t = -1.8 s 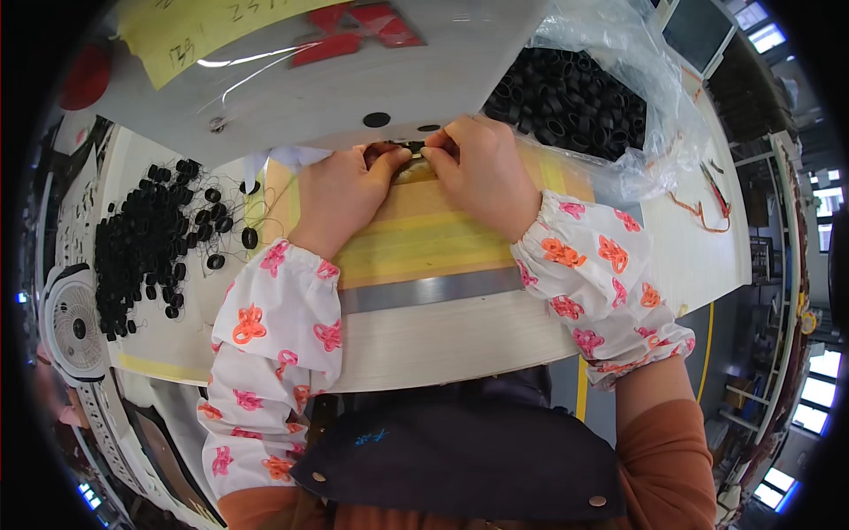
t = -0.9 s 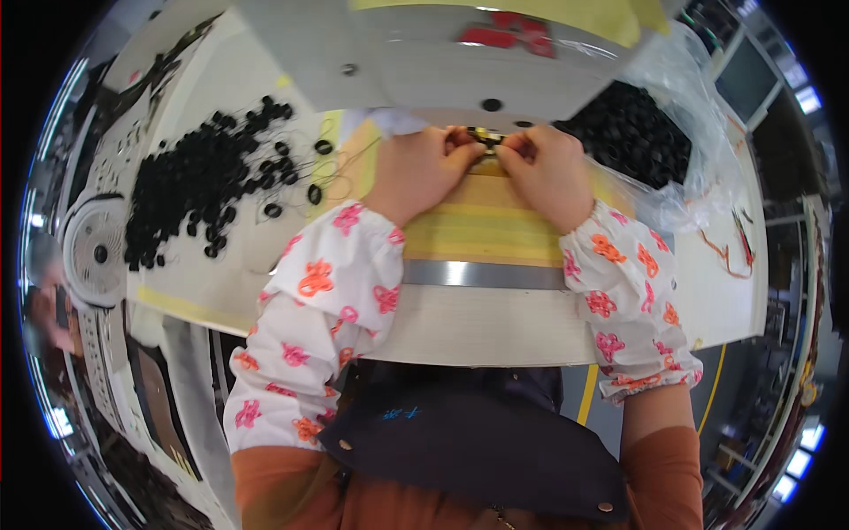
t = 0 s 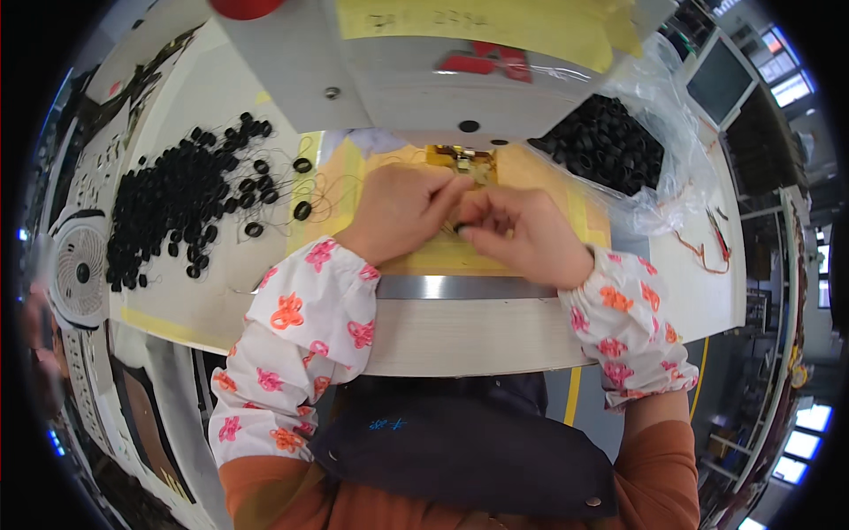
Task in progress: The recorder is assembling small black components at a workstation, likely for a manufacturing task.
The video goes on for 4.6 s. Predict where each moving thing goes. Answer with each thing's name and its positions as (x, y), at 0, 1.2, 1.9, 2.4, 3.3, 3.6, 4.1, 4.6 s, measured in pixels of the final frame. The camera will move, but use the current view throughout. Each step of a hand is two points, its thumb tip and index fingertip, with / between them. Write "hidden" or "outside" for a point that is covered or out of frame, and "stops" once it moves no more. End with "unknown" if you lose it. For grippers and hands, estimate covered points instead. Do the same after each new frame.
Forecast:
black elastic loop: (460, 229) (471, 165) (475, 165) (472, 166) (470, 163) (336, 205) (369, 180) (369, 180)
left hand: (459, 192)/(451, 194) (450, 170)/(433, 164) (450, 170)/(446, 164) (451, 168)/(441, 164) (458, 184)/(443, 185) (318, 205)/(307, 214) (443, 173)/(430, 159) (439, 157)/(428, 161)
right hand: (467, 237)/(470, 225) (486, 168)/(492, 166) (484, 171)/(490, 167) (484, 169)/(491, 166) (474, 172)/(483, 167) (556, 142)/(564, 138) (532, 150)/(532, 138) (476, 192)/(479, 164)

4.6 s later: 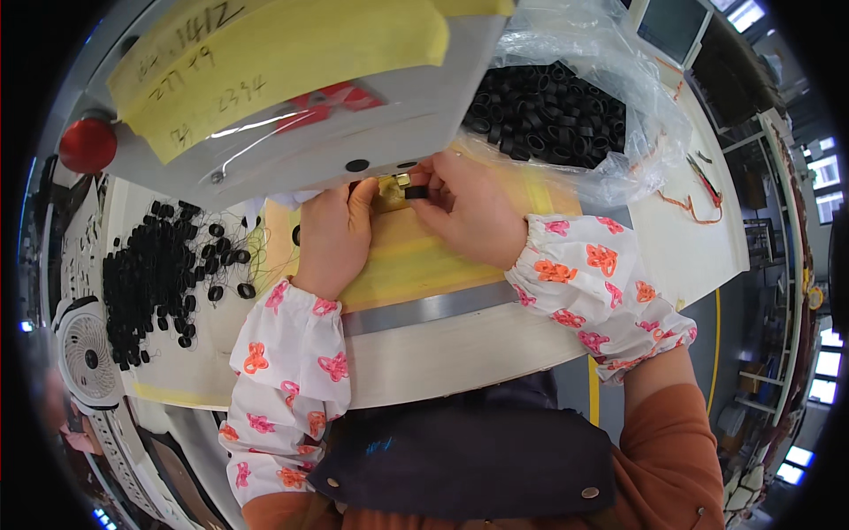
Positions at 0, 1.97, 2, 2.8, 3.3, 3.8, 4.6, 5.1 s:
black elastic loop: (417, 192) (404, 180) (403, 180) (403, 177) (403, 179) (391, 172) (441, 273) (397, 200)
left hand: (372, 180)/(365, 185) (395, 194)/(379, 193) (395, 194)/(379, 193) (390, 183)/(382, 185) (388, 187)/(379, 192) (367, 189)/(349, 204) (430, 219)/(431, 218) (398, 216)/(395, 197)
right hand: (418, 206)/(413, 177) (420, 180)/(423, 174) (419, 181)/(423, 175) (421, 176)/(433, 172) (420, 181)/(432, 177) (408, 175)/(420, 170) (440, 291)/(431, 277) (407, 211)/(413, 200)

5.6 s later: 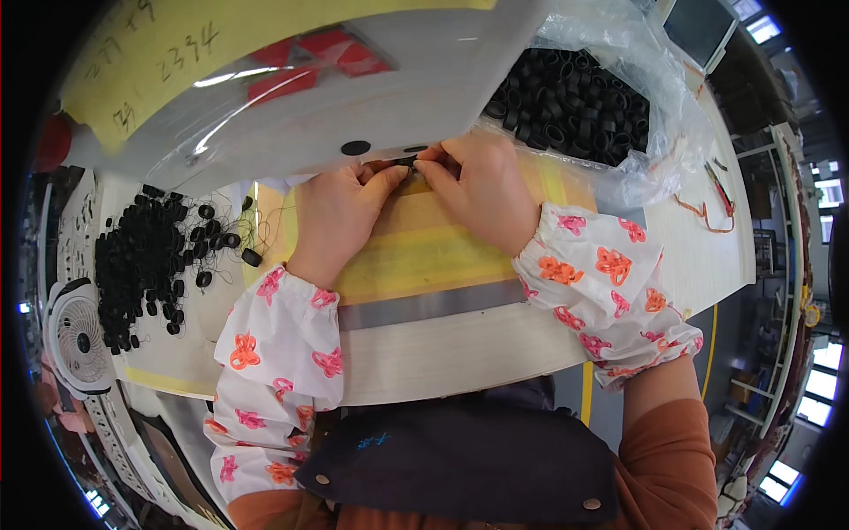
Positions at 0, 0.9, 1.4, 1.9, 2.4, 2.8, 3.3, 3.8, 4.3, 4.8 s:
black elastic loop: (407, 163) (414, 164) (407, 162) (403, 148) (293, 207) (305, 201) (320, 194) stops
black elastic loop: hidden hidden hidden hidden hidden hidden (436, 179) (419, 182) (414, 182) (408, 183)
left hand: (396, 172)/(385, 171) (405, 167)/(385, 169) (398, 164)/(371, 184) (393, 163)/(378, 165) (278, 219)/(268, 229) (342, 196)/(339, 160) (401, 178)/(389, 174) (416, 193)/(394, 190) (408, 198)/(405, 193) (410, 213)/(405, 201)
right hand: (423, 163)/(431, 154) (433, 160)/(441, 152) (423, 161)/(436, 155) (423, 153)/(435, 146) (484, 118)/(490, 112) (492, 102)/(493, 95) (432, 190)/(433, 176) (423, 192)/(430, 173) (412, 210)/(407, 196) (411, 216)/(392, 192)

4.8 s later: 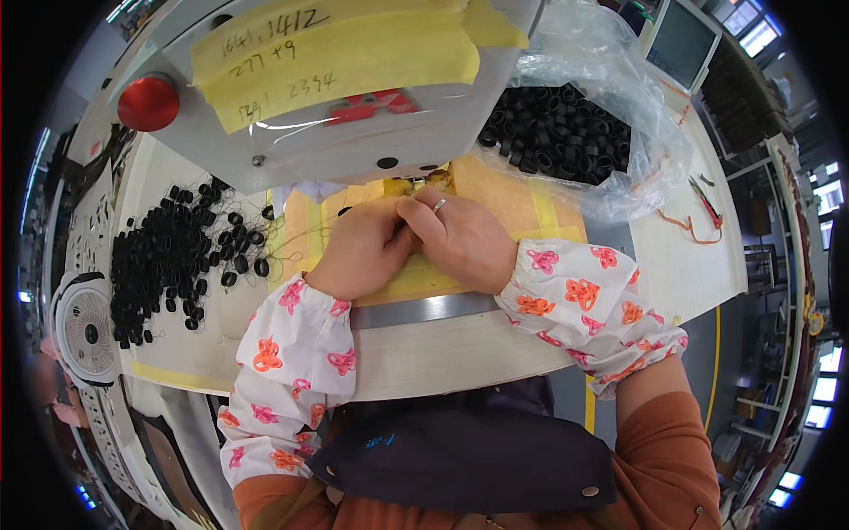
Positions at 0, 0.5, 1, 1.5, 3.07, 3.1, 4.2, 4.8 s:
black elastic loop: (418, 202) (415, 203) (418, 181) (419, 180) (421, 190) (422, 188) (417, 209) (421, 179)
left hand: (420, 228)/(416, 219) (413, 213)/(407, 203) (414, 189)/(397, 188) (411, 184)/(397, 187) (407, 209)/(402, 205) (409, 213)/(407, 208) (415, 215)/(413, 199) (409, 190)/(389, 198)
right hand: (421, 232)/(406, 209) (425, 213)/(427, 190) (434, 183)/(439, 175) (433, 181)/(437, 177) (430, 192)/(445, 183) (429, 194)/(445, 184) (422, 205)/(430, 201) (438, 183)/(447, 182)

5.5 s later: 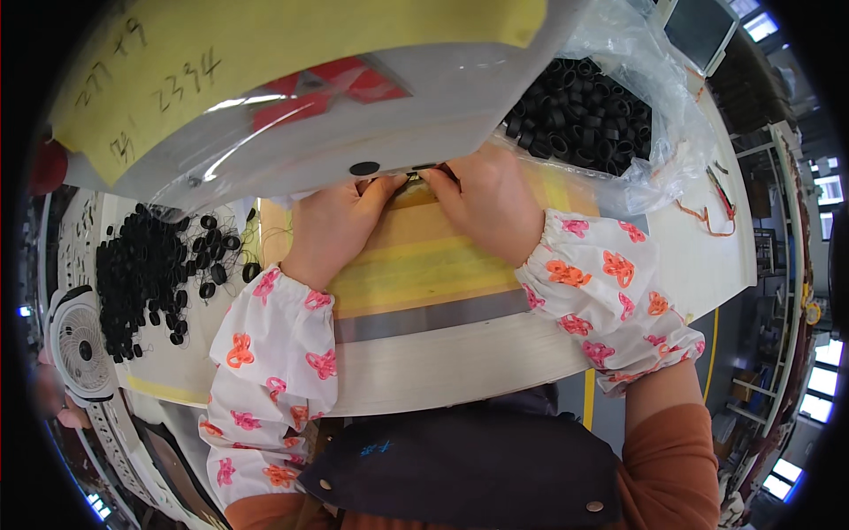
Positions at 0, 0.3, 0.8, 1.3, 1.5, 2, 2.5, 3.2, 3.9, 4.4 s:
black elastic loop: (413, 174) (418, 172) (413, 176) (414, 172) (406, 199) (277, 215) stops
black elastic loop: hidden hidden hidden hidden hidden hidden (432, 178) (426, 190) (417, 188) (411, 186)
left hand: (397, 178)/(386, 179) (406, 174)/(389, 174) (396, 176)/(381, 183) (395, 171)/(379, 173) (389, 209)/(367, 212) (212, 239)/(211, 217) (389, 181)/(369, 159) (401, 203)/(387, 188) (413, 200)/(398, 199) (404, 200)/(397, 186)
right hand: (432, 171)/(441, 166) (436, 169)/(446, 163) (430, 171)/(444, 163) (422, 161)/(436, 159) (435, 158)/(447, 153) (484, 108)/(477, 100) (440, 185)/(427, 170) (435, 185)/(432, 179) (419, 214)/(413, 206) (425, 195)/(429, 180)

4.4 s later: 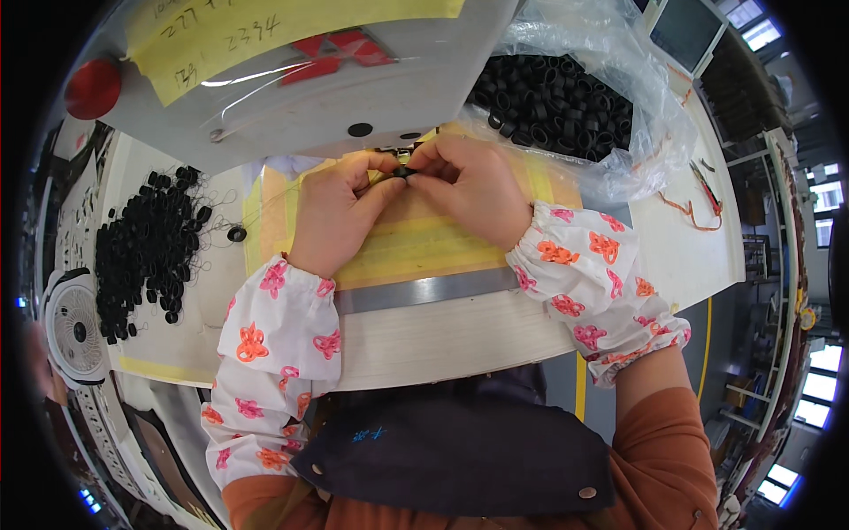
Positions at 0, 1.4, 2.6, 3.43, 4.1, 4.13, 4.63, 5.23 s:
black elastic loop: (403, 172) (408, 152) hidden (402, 187) (406, 161) (406, 161) (409, 159) (409, 153)
left hand: (396, 184)/(390, 172) (398, 161)/(380, 163) (399, 226)/(413, 203) (394, 189)/(389, 175) (392, 167)/(378, 171) (393, 165)/(379, 170) (396, 162)/(385, 164) (391, 160)/(378, 165)
right hand: (416, 180)/(421, 166) (430, 154)/(439, 149) (409, 182)/(418, 177) (410, 183)/(421, 178) (424, 159)/(431, 154) (424, 158)/(430, 153) (430, 156)/(435, 152) (422, 155)/(432, 150)

